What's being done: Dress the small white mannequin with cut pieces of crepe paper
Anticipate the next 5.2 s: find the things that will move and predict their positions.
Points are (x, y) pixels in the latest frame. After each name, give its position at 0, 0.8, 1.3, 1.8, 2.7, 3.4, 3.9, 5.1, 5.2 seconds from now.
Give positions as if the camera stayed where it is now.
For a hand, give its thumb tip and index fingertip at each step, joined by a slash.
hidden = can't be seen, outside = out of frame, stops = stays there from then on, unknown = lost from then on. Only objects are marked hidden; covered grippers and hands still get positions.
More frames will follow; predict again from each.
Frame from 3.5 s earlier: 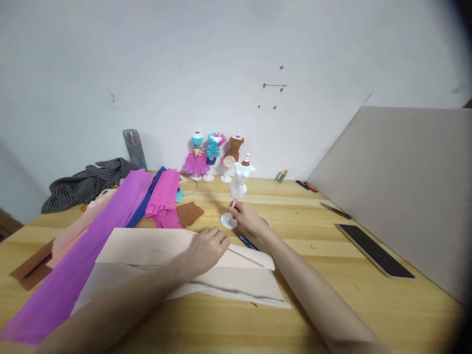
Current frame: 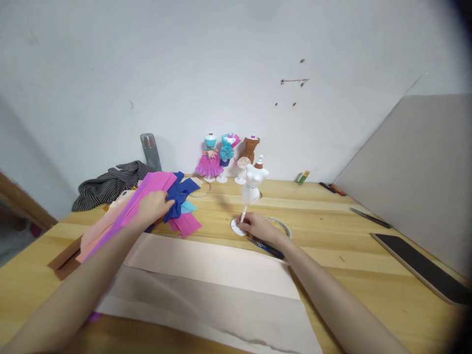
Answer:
small brown crepe paper piece: hidden (206, 207) (227, 226) (223, 232) (233, 247) stops
dark blue crepe paper piece: (174, 205) (176, 210) hidden hidden (203, 207) (234, 226) stops
left hand: (172, 201)/(166, 204) (198, 184)/(193, 186) (216, 196)/(211, 202) (197, 200)/(195, 198) (200, 204)/(200, 202) (228, 209)/(224, 200) (239, 223)/(231, 211) (237, 224)/(232, 218) (236, 218)/(229, 215)
right hand: (239, 225)/(240, 230) (251, 227)/(260, 233) (227, 224)/(227, 220) (231, 227)/(234, 232) (223, 224)/(224, 199) (235, 218)/(237, 222) (235, 218)/(238, 225) (238, 230)/(244, 232) (237, 229)/(243, 231)

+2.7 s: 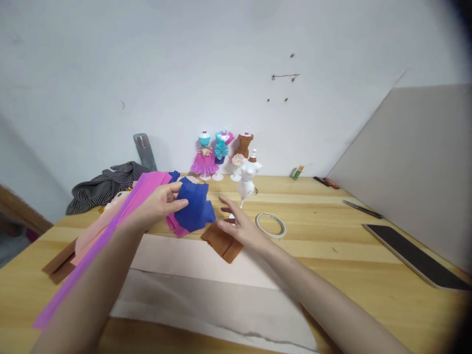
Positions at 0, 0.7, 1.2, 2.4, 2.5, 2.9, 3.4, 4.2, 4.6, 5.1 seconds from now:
dark blue crepe paper piece: (194, 206) (224, 223) (230, 226) (228, 227) (227, 226) (229, 225) (224, 216) (221, 207) (221, 211) (217, 210)
left hand: (191, 203)/(193, 201) (220, 207)/(217, 198) (231, 220)/(224, 209) (229, 221)/(225, 215) (228, 215)/(223, 213) (228, 218)/(223, 214) (219, 206)/(214, 204) (214, 198)/(214, 193) (210, 193)/(219, 195) (221, 203)/(222, 199)
right hand: (217, 221)/(217, 197) (227, 216)/(230, 219) (228, 215)/(231, 222) (232, 227)/(238, 228) (231, 226)/(237, 228) (231, 223)/(240, 227) (233, 217)/(241, 218) (237, 203)/(240, 188) (234, 205)/(237, 190) (231, 208)/(233, 190)

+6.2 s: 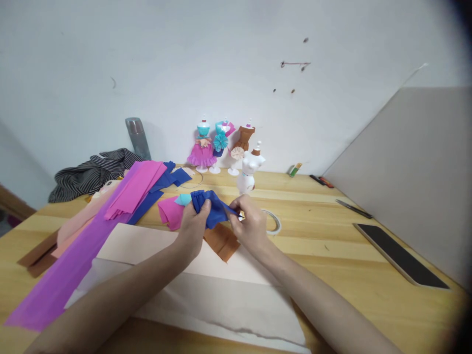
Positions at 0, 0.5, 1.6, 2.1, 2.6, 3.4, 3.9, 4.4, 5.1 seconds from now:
dark blue crepe paper piece: (213, 208) (215, 209) (195, 206) (214, 227) (211, 230) (200, 228) (186, 238) (179, 225) (171, 206)
small pink crepe paper piece: (171, 212) (171, 212) (171, 212) (171, 212) (171, 212) (174, 215) (175, 200) (182, 210) (190, 214)
long purple crepe paper sheet: (80, 247) (80, 247) (80, 247) (80, 247) (80, 247) (80, 247) (80, 247) (80, 247) (113, 224)
folded bright pink crepe paper: (136, 189) (136, 189) (136, 189) (136, 189) (136, 189) (136, 189) (136, 189) (136, 189) (140, 173)
left hand: (213, 196)/(211, 197) (215, 199)/(212, 200) (213, 200)/(205, 204) (225, 233)/(223, 236) (207, 216)/(211, 211) (172, 203)/(169, 201) (171, 191)/(168, 190) (175, 199)/(176, 199) (140, 183)/(134, 174)
right hand: (227, 208)/(233, 213) (217, 217)/(218, 207) (215, 224)/(213, 227) (216, 219)/(217, 216) (218, 220)/(220, 220) (216, 220)/(218, 218) (196, 221)/(198, 215) (189, 207)/(188, 206) (178, 193)/(177, 182)

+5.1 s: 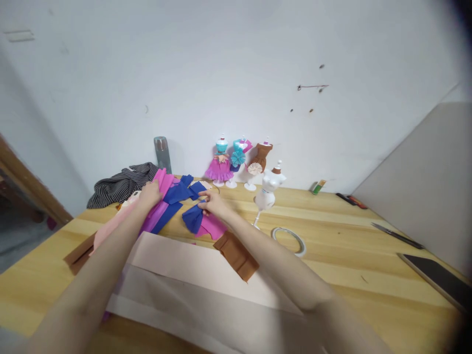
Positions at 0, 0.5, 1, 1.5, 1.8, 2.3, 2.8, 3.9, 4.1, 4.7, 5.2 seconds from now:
large pale peach crepe paper sheet: (215, 290) (215, 290) (215, 290) (215, 290) (215, 290) (215, 290) (215, 290) (215, 290) (211, 295) (203, 302) (202, 293)
small brown crepe paper piece: (237, 256) (237, 256) (237, 256) (244, 262) (227, 236) (244, 228) (240, 235) (191, 217) stops
dark blue crepe paper piece: (193, 218) (177, 206) (193, 217) (193, 217) (193, 217) (193, 217) (193, 217) hidden hidden hidden hidden
long purple crepe paper sheet: (140, 231) (141, 216) (141, 260) stops
folded bright pink crepe paper: (164, 185) (163, 182) (161, 199) stops
left hand: (164, 194)/(159, 185) (170, 192)/(170, 185) unknown
right hand: (198, 205)/(197, 195) (178, 192)/(179, 193) (231, 225)/(228, 227) (255, 265)/(255, 266) (256, 259)/(249, 249) (239, 231)/(234, 222) (232, 242)/(234, 240) (304, 280)/(302, 280) (298, 284)/(292, 269) (280, 258)/(282, 266) (253, 224)/(252, 223)

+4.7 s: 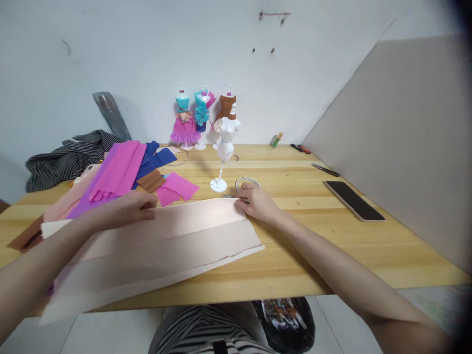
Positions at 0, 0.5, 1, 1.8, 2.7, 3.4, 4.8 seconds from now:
large pale peach crepe paper sheet: (162, 244) (170, 241) (174, 232) (170, 235) (174, 232) (174, 231) (175, 220)
small bare white mannequin: (226, 148) (225, 147) (223, 133) (221, 136) stops
blue thread snips: (237, 200) (237, 200) (236, 199) (235, 197) (248, 188) stops
white tape roll: (248, 185) (248, 185) (248, 185) (251, 184) (258, 181) stops
left hand: (152, 213)/(143, 212) (159, 212)/(154, 211) (169, 203)/(169, 203) (190, 272)/(191, 279) (172, 225)/(175, 225) (176, 224)/(174, 222) (170, 243)/(174, 240)
right hand: (237, 201)/(239, 206) (218, 179)/(217, 178) (216, 164)/(215, 167) (244, 194)/(236, 194) (236, 205)/(232, 208) (231, 217)/(232, 218) (246, 236)/(240, 230)

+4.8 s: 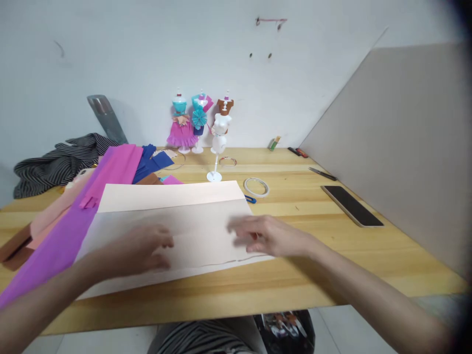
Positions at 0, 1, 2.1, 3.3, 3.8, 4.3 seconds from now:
large pale peach crepe paper sheet: (171, 228) (171, 214) (170, 211) (170, 198) (160, 192) (168, 237)
right hand: (244, 245)/(238, 239) (244, 216)/(248, 219) (244, 228)/(234, 223) (245, 206)/(237, 207) (254, 189)/(244, 191) (249, 246)/(246, 251)

